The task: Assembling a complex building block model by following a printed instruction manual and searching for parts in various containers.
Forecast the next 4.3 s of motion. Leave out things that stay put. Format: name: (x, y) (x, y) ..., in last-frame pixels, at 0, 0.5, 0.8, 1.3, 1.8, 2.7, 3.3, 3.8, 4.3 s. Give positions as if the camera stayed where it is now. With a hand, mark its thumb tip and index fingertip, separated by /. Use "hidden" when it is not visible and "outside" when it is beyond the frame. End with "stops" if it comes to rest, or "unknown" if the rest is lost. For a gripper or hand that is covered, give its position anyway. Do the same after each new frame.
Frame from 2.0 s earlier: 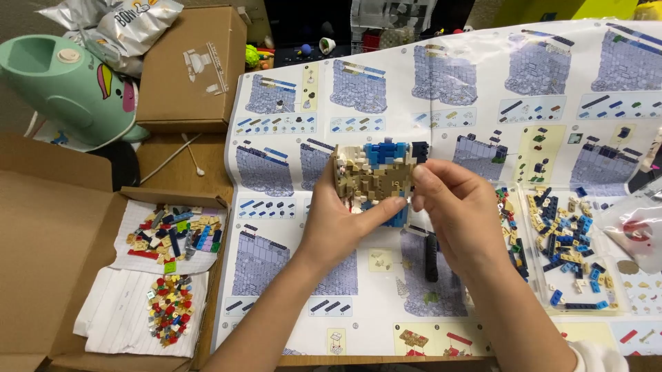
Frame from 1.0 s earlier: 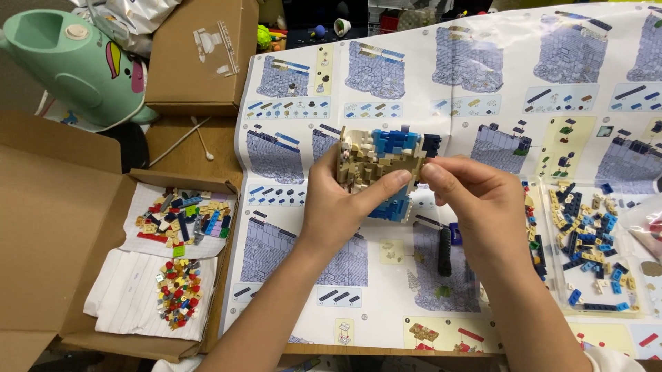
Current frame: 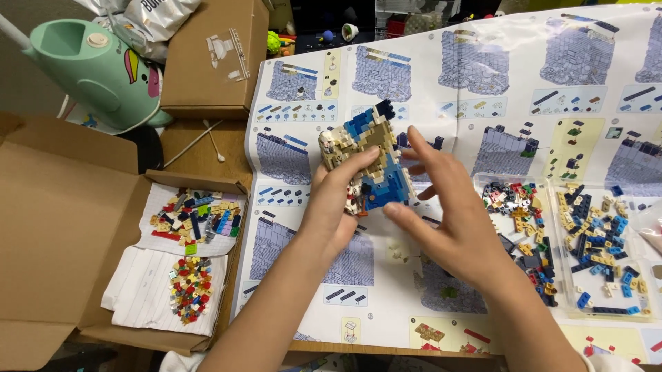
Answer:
tan and blue building block model: (368, 160) (371, 163) (367, 165) (372, 163) (389, 162) (391, 191) (396, 192) (381, 190) (381, 190)
left hand: (380, 152)/(346, 155) (383, 156)/(369, 142) (380, 155)/(370, 144) (383, 158)/(365, 148) (378, 155)/(367, 150) (376, 194)/(375, 170) (372, 182)/(373, 163) (183, 222)/(185, 220) (190, 229)/(189, 204)
right hand: (386, 207)/(407, 130) (364, 236)/(403, 132) (365, 235)/(393, 134) (379, 210)/(410, 128) (428, 184)/(447, 140) (424, 196)/(431, 161) (426, 176)/(427, 164) (437, 176)/(438, 158) (431, 185)/(425, 172)

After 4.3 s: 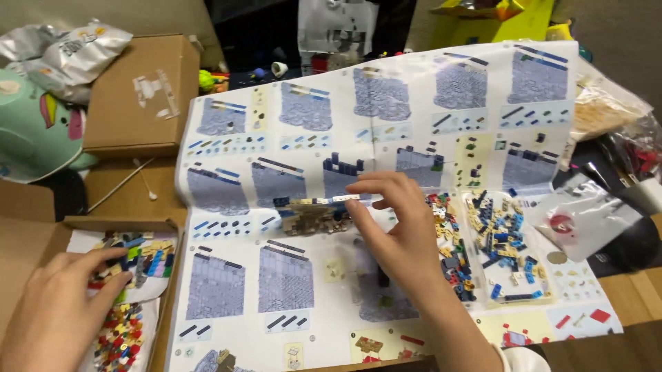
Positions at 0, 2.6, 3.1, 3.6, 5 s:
left hand: (123, 273)/(123, 247) (88, 281)/(87, 272) (108, 266)/(97, 259) (106, 262)/(94, 262) (213, 230)/(219, 225)

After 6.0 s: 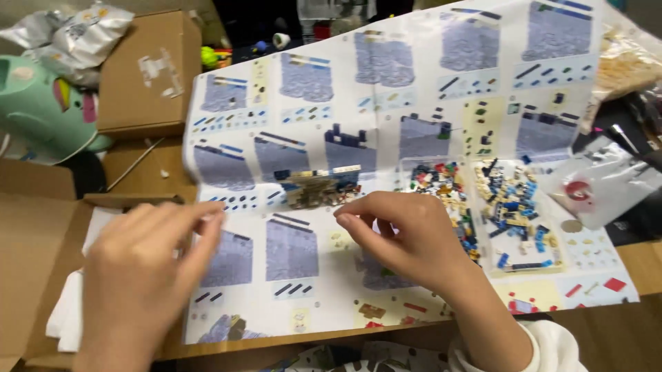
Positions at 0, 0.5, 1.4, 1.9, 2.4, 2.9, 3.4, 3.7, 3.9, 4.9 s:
thin navy block plate: hidden hidden hidden hidden hidden hidden hidden hidden (509, 172) (457, 191)
left hand: (217, 218)/(217, 207) (411, 205)/(407, 205) (421, 203)/(431, 195) (421, 202)/(431, 194) (423, 203)/(431, 196) (425, 205)/(430, 199) (425, 206)/(429, 201) (422, 207)/(431, 201) (421, 207)/(431, 201) (446, 215)/(446, 184)
right hand: (345, 218)/(340, 226) (482, 202)/(473, 195) (511, 173)/(510, 162) (494, 147)/(492, 106) (477, 124)/(467, 83) (471, 129)/(460, 89) (469, 130)/(457, 92) (554, 118)/(546, 94) (534, 184)/(525, 169) (470, 190)/(485, 181)

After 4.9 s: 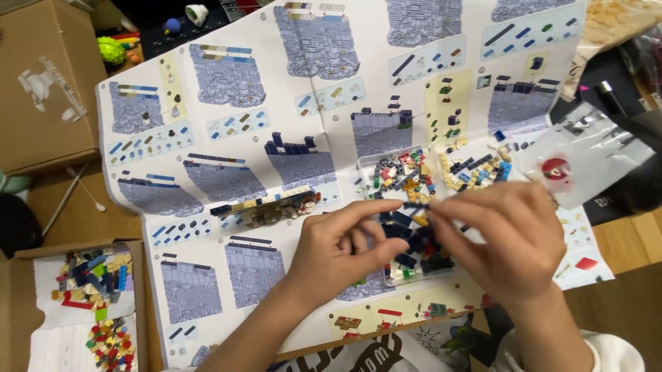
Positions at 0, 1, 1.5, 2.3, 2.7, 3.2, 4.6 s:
thin navy block plate: (415, 205) (397, 249) hidden hidden hidden hidden hidden
left hand: (400, 247)/(400, 206) (405, 257)/(408, 243) (389, 233)/(395, 223) (374, 219)/(383, 201) (375, 221)/(386, 201) stops
right hand: (426, 213)/(441, 205) (414, 251)/(406, 240) (550, 205)/(542, 202) (502, 270)/(494, 255) (493, 258)/(471, 241) (512, 243)/(493, 227) (476, 208)/(477, 197)

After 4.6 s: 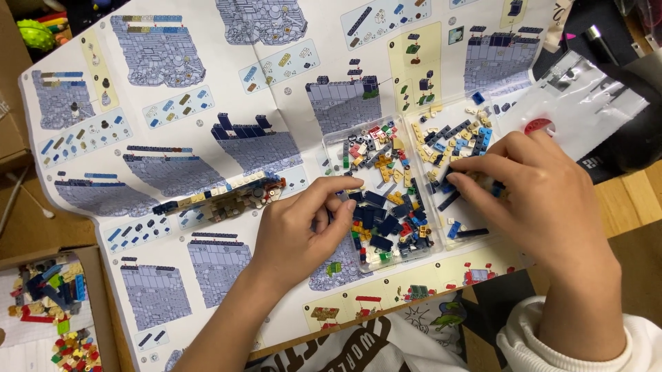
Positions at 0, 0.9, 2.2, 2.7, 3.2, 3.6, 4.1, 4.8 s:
narrow dark navy block plate: (447, 176) (436, 171) (377, 221) hidden hidden hidden hidden hidden
left hand: (348, 206)/(358, 186) (350, 207)/(360, 187) (364, 247)/(378, 214) (354, 234)/(354, 209) outside outside outside outside
right hand: (456, 181)/(458, 168) (454, 181)/(446, 154) (385, 235)/(387, 231) unknown

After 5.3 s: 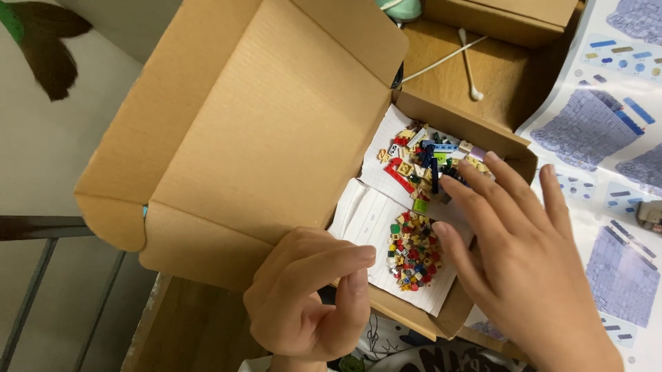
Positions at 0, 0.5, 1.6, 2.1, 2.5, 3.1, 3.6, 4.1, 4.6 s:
left hand: (351, 268)/(365, 255) (360, 264)/(371, 251) (626, 316)/(626, 279) outside outside outside outside outside outside
right hand: (438, 230)/(441, 179) (469, 226)/(464, 185) outside outside outside outside outside outside outside

